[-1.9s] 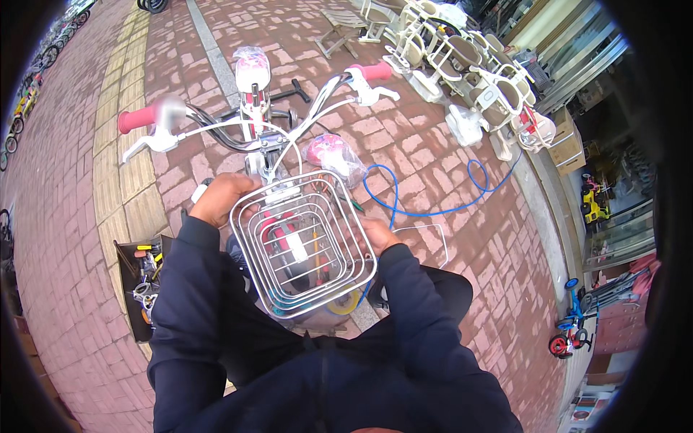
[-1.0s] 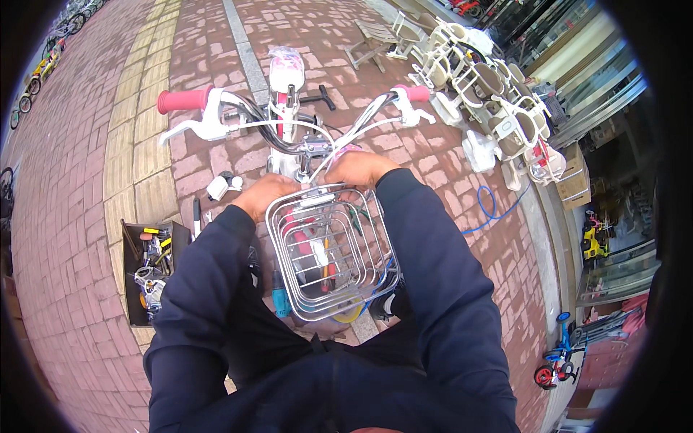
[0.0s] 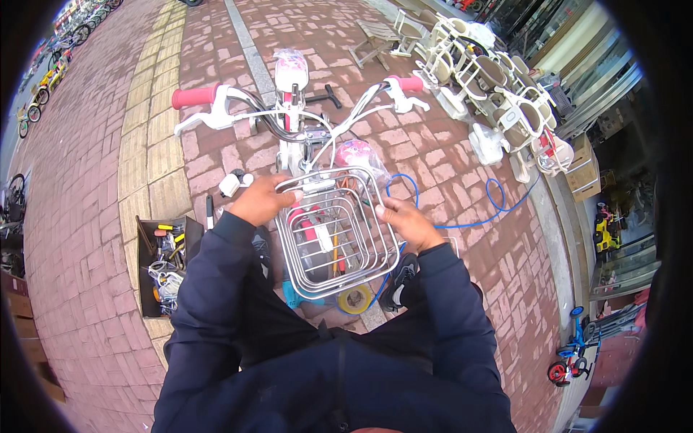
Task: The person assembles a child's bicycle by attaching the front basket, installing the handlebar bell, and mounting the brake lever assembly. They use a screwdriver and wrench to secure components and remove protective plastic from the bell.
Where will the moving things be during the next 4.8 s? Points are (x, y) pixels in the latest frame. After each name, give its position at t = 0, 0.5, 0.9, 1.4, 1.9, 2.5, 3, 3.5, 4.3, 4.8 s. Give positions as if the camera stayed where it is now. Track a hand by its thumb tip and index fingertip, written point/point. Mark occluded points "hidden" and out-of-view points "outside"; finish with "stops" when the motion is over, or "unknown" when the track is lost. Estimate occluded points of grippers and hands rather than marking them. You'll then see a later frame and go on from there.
silver wire basket: (337, 232) (324, 234) (323, 233) (322, 233) (324, 233) (350, 222) (353, 220) (351, 218) (350, 211) (350, 211)
left hand: (296, 188)/(295, 187) (300, 170)/(303, 160) (304, 158)/(300, 160) (240, 115)/(246, 107) (215, 108)/(232, 100) (183, 223)/(187, 219) (247, 300)/(244, 300) (242, 268)/(237, 267) (292, 265)/(293, 257) (321, 310)/(317, 302)
right hand: (372, 208)/(369, 209) (366, 225)/(357, 222) (365, 225)/(355, 224) (365, 224)/(355, 223) (369, 223)/(358, 223) (393, 198)/(391, 196) (405, 188)/(405, 190) (418, 188)/(407, 190) (336, 279)/(343, 283) (343, 285)/(350, 287)

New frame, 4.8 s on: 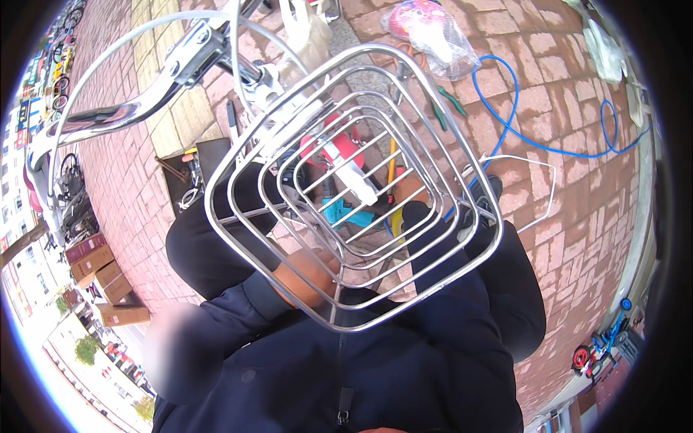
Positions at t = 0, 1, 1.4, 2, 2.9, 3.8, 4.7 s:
red-handled screwdriver: (401, 175) (520, 415) outside (637, 305) (558, 263) (502, 221) (404, 242)
small silver bicycle bell: hidden (459, 393) outside (337, 231) (222, 81) (200, 84) (212, 109)
left hand: (336, 282)/(335, 267) (357, 388)/(393, 361) (429, 432)/(461, 412) (260, 273)/(324, 128) (197, 101)/(291, 64) (190, 105)/(244, 69) (201, 141)/(279, 109)
right hand: (398, 207)/(407, 209) (500, 395)/(530, 404) outside unknown

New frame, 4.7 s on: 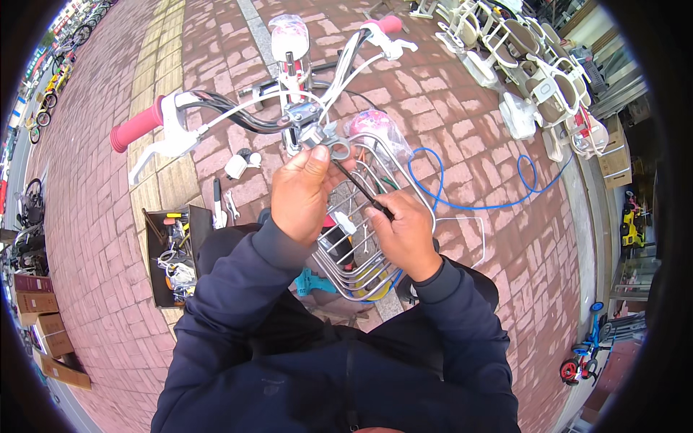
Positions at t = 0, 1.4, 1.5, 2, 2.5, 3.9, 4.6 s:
red-handled screwdriver: (387, 213) (365, 237) (369, 241) (364, 212) (368, 242) (363, 238) (364, 249)
small silver bicycle bell: (319, 139) (356, 164) (354, 164) (354, 162) stops
left hand: (319, 146)/(341, 148) (361, 179)/(360, 196) (360, 178)/(360, 195) (357, 176)/(357, 187) (359, 180)/(357, 192) (362, 183)/(365, 191) (359, 180)/(359, 184)
right hand: (367, 215)/(375, 203) (348, 222)/(361, 217) (351, 218)/(365, 213) (354, 212)/(364, 210) (352, 213)/(355, 215) stops

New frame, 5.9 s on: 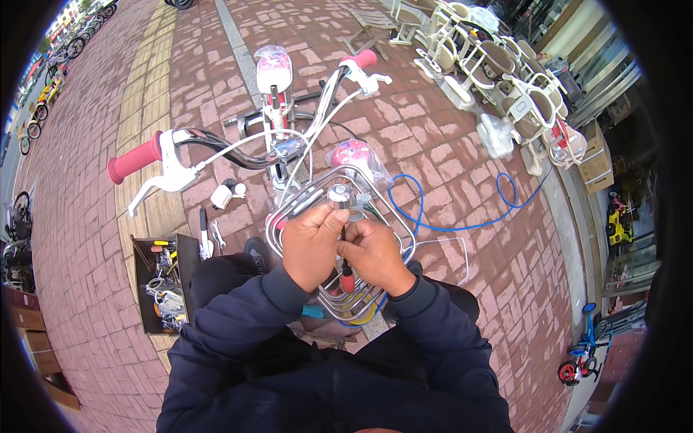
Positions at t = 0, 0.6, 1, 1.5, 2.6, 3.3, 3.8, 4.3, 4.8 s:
pink and white child's bicycle: (287, 148) (287, 148) (287, 148) (287, 148) (245, 161) (213, 199) (198, 233) (198, 270) (198, 270)
red-handled screwdriver: (346, 276) (357, 268) (399, 226) (356, 243) (204, 90) (221, 117) (240, 174) (231, 161) (379, 301)
small silver bicycle bell: (340, 196) (329, 181) (371, 213) (345, 229) (234, 102) (251, 115) (247, 154) (241, 148) (220, 141)
left hand: (344, 212)/(343, 221) (332, 199)/(332, 196) (351, 234)/(352, 213) (304, 229)/(314, 217) (199, 111)/(213, 99) (198, 147)/(223, 121) (230, 175)/(239, 140) (253, 201)/(257, 180) (288, 289)/(306, 265)
right hand: (341, 240)/(345, 242) (344, 232)/(351, 228) (358, 224)/(365, 209) (329, 260)/(314, 229) (199, 116)/(193, 95) (203, 154)/(195, 111) (228, 187)/(201, 137) (232, 184)/(210, 127) (310, 303)/(297, 292)

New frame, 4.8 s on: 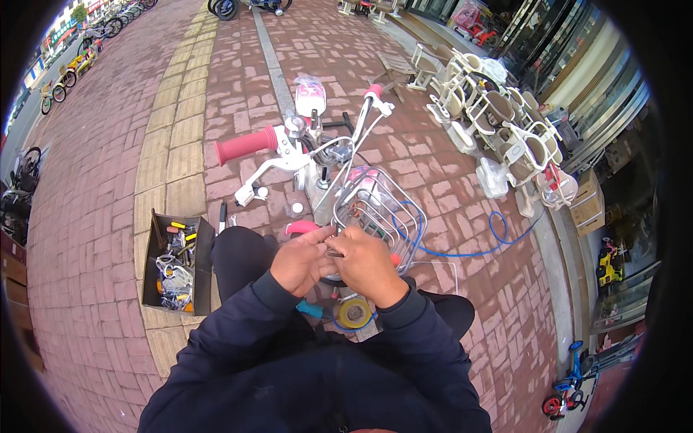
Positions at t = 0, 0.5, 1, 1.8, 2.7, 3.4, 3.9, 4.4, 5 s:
red-handled screwdriver: (392, 258) (373, 235) (372, 240) (339, 179) (336, 181) (347, 187) (356, 190) (329, 129) (325, 132)
small silver bicycle bell: (295, 127) (297, 124) (287, 112) stops
left hand: (322, 245)/(337, 230) (302, 134)/(305, 102) (287, 106)/(281, 112) (285, 115)/(278, 114) (286, 117)/(278, 114) stops
right hand: (338, 257)/(331, 245) (345, 246)/(343, 241) (337, 202)/(339, 203) (314, 136)/(320, 142) (307, 131)/(307, 135) (323, 131)/(315, 130) (325, 140)/(318, 139) (299, 143)/(300, 137) (295, 142)/(301, 143)

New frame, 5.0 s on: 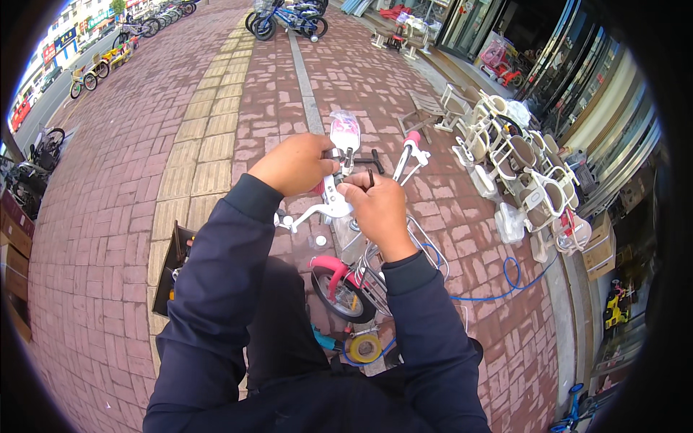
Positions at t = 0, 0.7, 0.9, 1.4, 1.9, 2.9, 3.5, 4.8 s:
red-handled screwdriver: (371, 181) (374, 177) (378, 243) (315, 361) (375, 269) (373, 248) (388, 256) (381, 258)
left hand: (335, 167)/(328, 159) (335, 177)/(332, 153) (335, 182)/(338, 147) (338, 179)/(334, 147) (340, 177)/(345, 165) (337, 174)/(343, 168) stops
right hand: (343, 188)/(347, 188) (341, 186)/(355, 197) (341, 186)/(351, 194) (300, 363)/(294, 355) (368, 279)/(380, 245) (376, 276)/(385, 238) (386, 267)/(393, 240) (380, 267)/(375, 248)

